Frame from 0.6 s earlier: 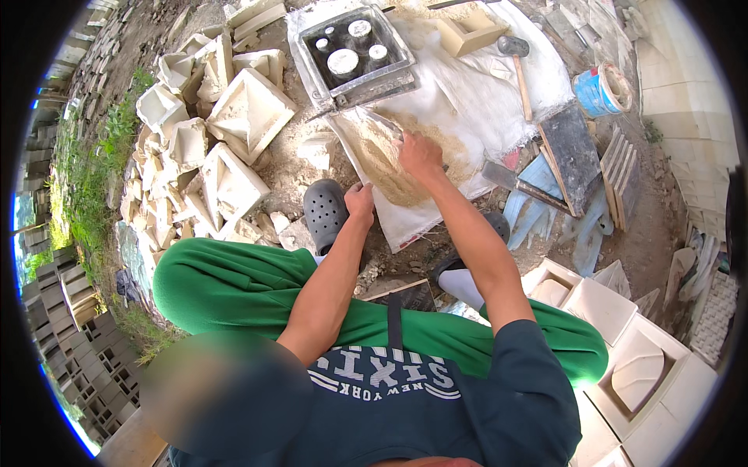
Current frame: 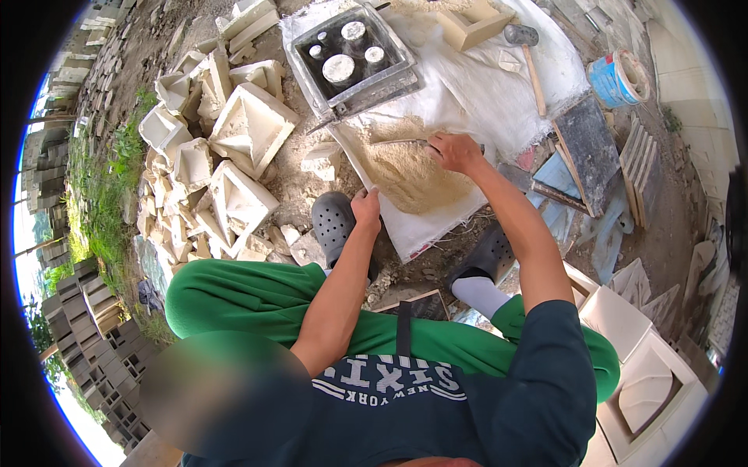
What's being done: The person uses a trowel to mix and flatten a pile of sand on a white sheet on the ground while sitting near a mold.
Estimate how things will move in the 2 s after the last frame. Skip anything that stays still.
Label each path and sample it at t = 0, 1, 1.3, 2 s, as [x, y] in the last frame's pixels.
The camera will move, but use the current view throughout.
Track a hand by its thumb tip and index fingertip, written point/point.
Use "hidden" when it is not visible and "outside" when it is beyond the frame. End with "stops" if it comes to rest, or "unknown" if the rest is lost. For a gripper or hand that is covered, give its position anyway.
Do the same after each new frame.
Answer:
metal hand trowel: [409, 142] [446, 161] [443, 193] [426, 180]
right hand: [429, 150]/[434, 144] [453, 189]/[458, 190] [437, 215]/[442, 219] [424, 180]/[425, 186]

